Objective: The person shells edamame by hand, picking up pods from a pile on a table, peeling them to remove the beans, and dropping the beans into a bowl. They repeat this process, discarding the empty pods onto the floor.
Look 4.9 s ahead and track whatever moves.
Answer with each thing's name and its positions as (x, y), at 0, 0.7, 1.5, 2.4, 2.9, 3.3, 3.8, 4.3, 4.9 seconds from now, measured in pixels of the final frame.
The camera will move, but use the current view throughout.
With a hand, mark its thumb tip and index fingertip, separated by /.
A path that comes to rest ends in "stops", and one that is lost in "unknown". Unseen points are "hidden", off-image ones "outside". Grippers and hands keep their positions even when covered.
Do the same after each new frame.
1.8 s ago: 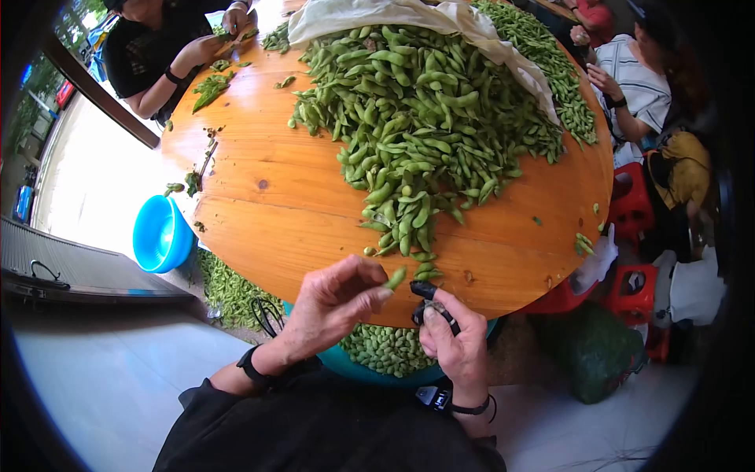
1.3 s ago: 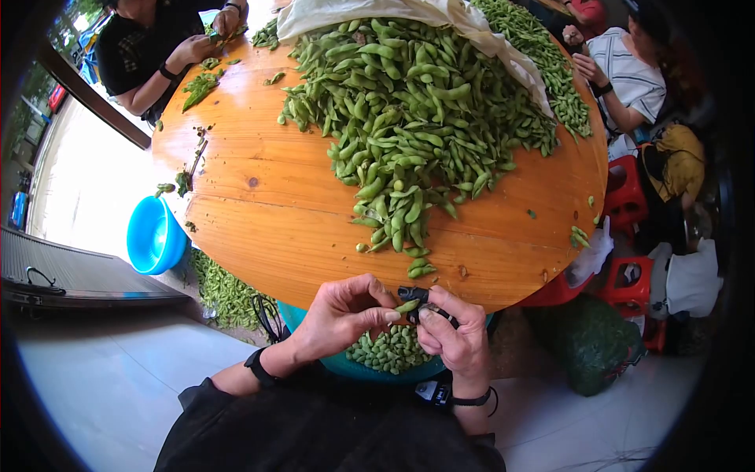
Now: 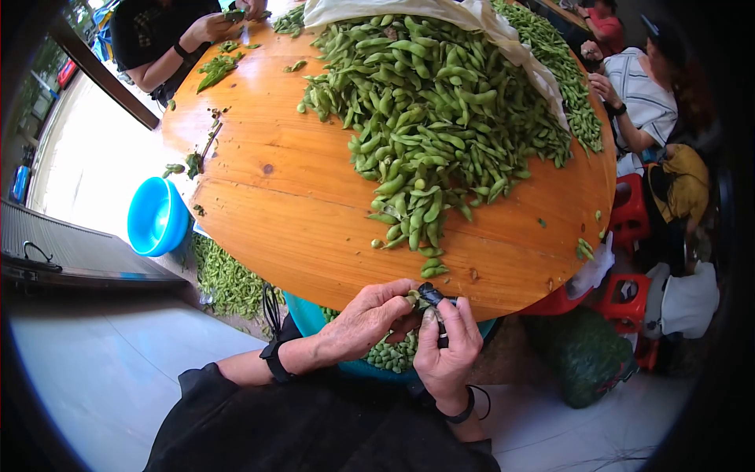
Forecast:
green edamame pod: hidden hidden (391, 229) (422, 265) (419, 269) (418, 273) (414, 281) (406, 285) (412, 294)
left hand: (408, 302)/(428, 312) (390, 275)/(402, 257) (389, 247)/(388, 227) (405, 264)/(406, 263) (409, 268)/(402, 258) (398, 269)/(404, 254) (321, 204)/(316, 181) (395, 303)/(403, 271) (394, 287)/(414, 266)
right hand: (429, 314)/(434, 301) (549, 376)/(552, 359) (447, 320)/(445, 303) (426, 283)/(416, 265) (425, 283)/(413, 261) (423, 284)/(414, 269) (418, 290)/(413, 277) (411, 296)/(404, 284) (414, 299)/(417, 287)

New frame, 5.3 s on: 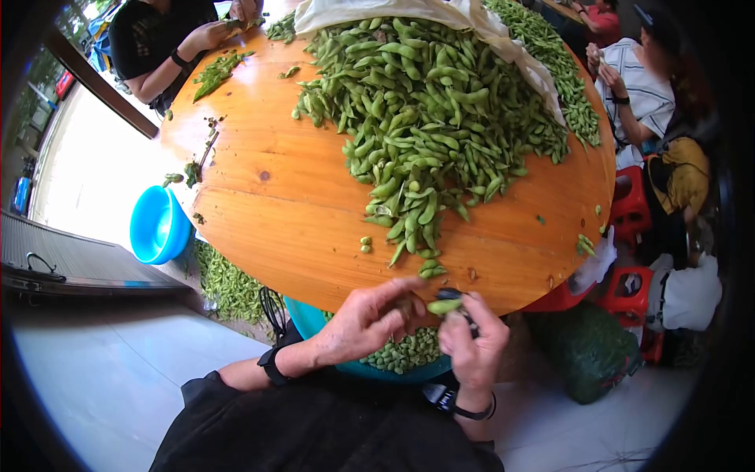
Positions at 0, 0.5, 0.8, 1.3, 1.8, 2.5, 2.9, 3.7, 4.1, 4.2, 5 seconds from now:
green edamame pod: (444, 307) (544, 365) hidden hidden hidden hidden hidden hidden hidden hidden hidden
green edamame pod: (396, 254) (396, 254) (396, 254) (396, 254) (387, 248) (409, 268) (407, 269) (406, 269) (408, 269) (407, 273) (400, 320)
left hand: (406, 313)/(427, 290) (410, 365)/(419, 358) (365, 261)/(376, 244) (392, 270)/(384, 253) (374, 253)/(373, 247) (389, 275)/(386, 268) (391, 274)/(385, 260) (398, 278)/(404, 248) (401, 274)/(409, 259) (402, 275)/(410, 261) (398, 297)/(402, 325)
right hand: (449, 314)/(446, 305) (554, 373)/(560, 363) (552, 358)/(559, 348) (573, 343)/(581, 335) (461, 318)/(460, 302) (411, 279)/(402, 261) (414, 279)/(403, 264) (412, 282)/(408, 275) (412, 287)/(413, 271) (415, 288)/(417, 273) (414, 302)/(403, 275)

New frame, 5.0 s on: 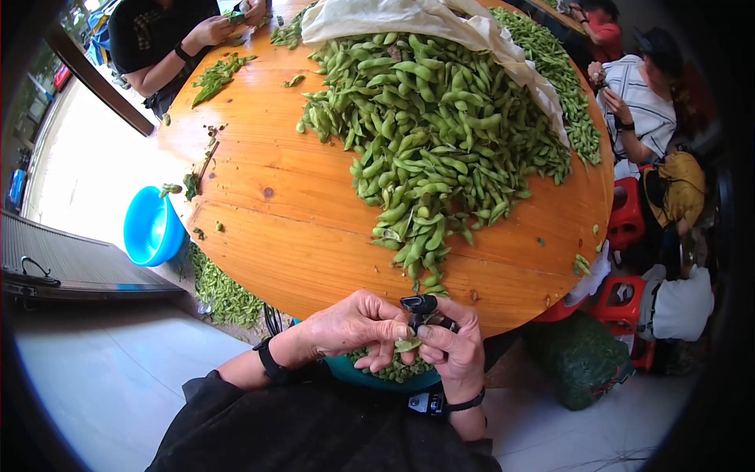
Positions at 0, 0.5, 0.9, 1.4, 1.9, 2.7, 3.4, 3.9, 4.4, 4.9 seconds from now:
green edamame pod: (407, 343) (410, 328) (409, 336) (412, 322) (414, 324) (442, 342) hidden hidden hidden hidden
green edamame pod: hidden hidden hidden hidden hidden (436, 301) (440, 290) (452, 322) (451, 337) (444, 332)
left hand: (407, 324)/(409, 348) (411, 327)/(400, 345) (411, 328)/(404, 347) (413, 322)/(420, 331) (407, 322)/(420, 325) (429, 342)/(446, 341) (424, 310)/(440, 292) (436, 327)/(436, 322) (439, 335)/(434, 319) (431, 344)/(446, 309)
right hand: (422, 329)/(412, 302) (419, 322)/(420, 297) (421, 322)/(412, 300) (425, 319)/(428, 291) (428, 317)/(426, 286) (459, 337)/(463, 310) (551, 367)/(556, 359) (455, 332)/(447, 315) (453, 343)/(453, 325) (442, 341)/(443, 327)

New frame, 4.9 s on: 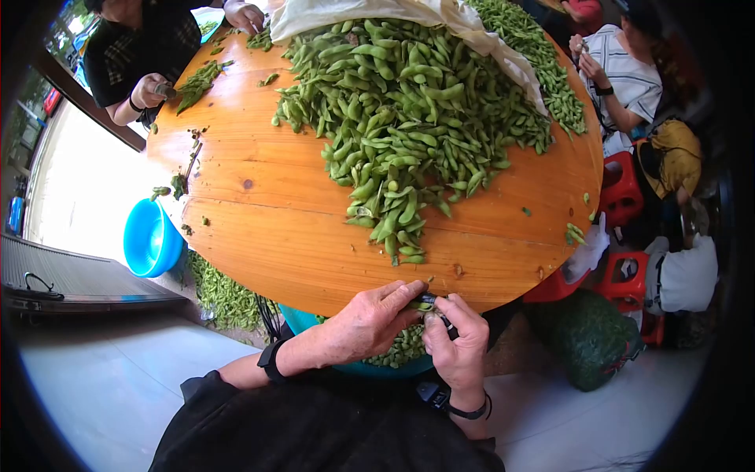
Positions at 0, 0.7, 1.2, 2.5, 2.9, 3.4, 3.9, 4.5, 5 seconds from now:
green edamame pod: (410, 250) (411, 246) (436, 298) (419, 289) (471, 318) hidden hidden hidden hidden
left hand: (414, 321)/(426, 283) (409, 278)/(415, 257) (424, 300)/(420, 297) (405, 294)/(409, 275) (400, 321)/(423, 305) (402, 304)/(410, 288) (394, 312)/(404, 307) (410, 316)/(398, 302) (410, 319)/(401, 298)
right hand: (426, 317)/(426, 303) (547, 351)/(554, 335) (441, 310)/(433, 293) (425, 293)/(427, 280) (480, 327)/(487, 319) (493, 337)/(494, 327) (426, 317)/(419, 306) stops

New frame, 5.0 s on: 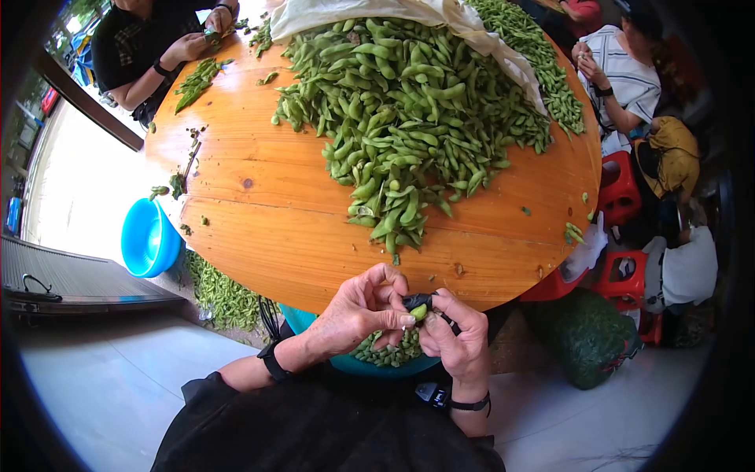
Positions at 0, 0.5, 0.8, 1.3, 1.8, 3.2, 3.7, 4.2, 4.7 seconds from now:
green edamame pod: (419, 312) (416, 310) (411, 310) (408, 301) (405, 301) (438, 314) hidden hidden hidden
green edamame pod: hidden hidden hidden hidden hidden hidden hidden (372, 240) (414, 272)
left hand: (412, 318)/(403, 297) (411, 317)/(407, 293) (411, 319)/(414, 297) (404, 309)/(408, 293) (397, 297)/(403, 293) (413, 326)/(418, 317) (396, 255)/(384, 241) (377, 243)/(374, 234) (402, 285)/(394, 277)
right hand: (426, 321)/(417, 306) (424, 320)/(418, 309) (416, 321)/(416, 307) (426, 313)/(428, 297) (406, 310)/(422, 290) (441, 323)/(445, 296) (537, 342)/(542, 333) (437, 301)/(436, 285) (424, 287)/(413, 267)

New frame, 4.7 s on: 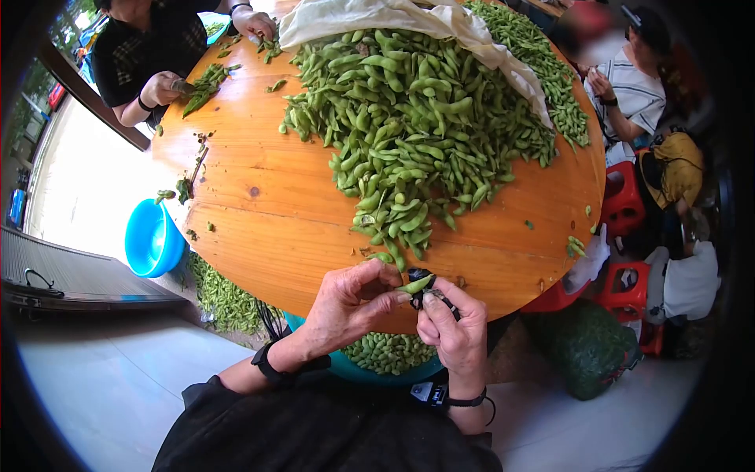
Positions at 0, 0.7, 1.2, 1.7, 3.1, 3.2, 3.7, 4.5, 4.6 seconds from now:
green edamame pod: (416, 284) (419, 305) (414, 297) (404, 327) hidden hidden hidden hidden hidden
green edamame pod: hidden (374, 269) (374, 269) (374, 269) (370, 265) (380, 267) (413, 288) (412, 301) (415, 293)
left hand: (404, 298)/(397, 290) (406, 318)/(397, 314) (409, 316)/(411, 298) (405, 309)/(402, 334) (372, 294)/(386, 278) (366, 277)/(383, 260) (404, 292)/(401, 293) (403, 296)/(401, 303) (411, 294)/(404, 295)
right hand: (426, 300)/(416, 280) (430, 314)/(421, 296) (424, 310)/(424, 301) (415, 321)/(413, 306) (527, 369)/(531, 360) (528, 360)/(531, 351) (422, 300)/(414, 281) (418, 307)/(413, 298) (419, 303)/(419, 288)

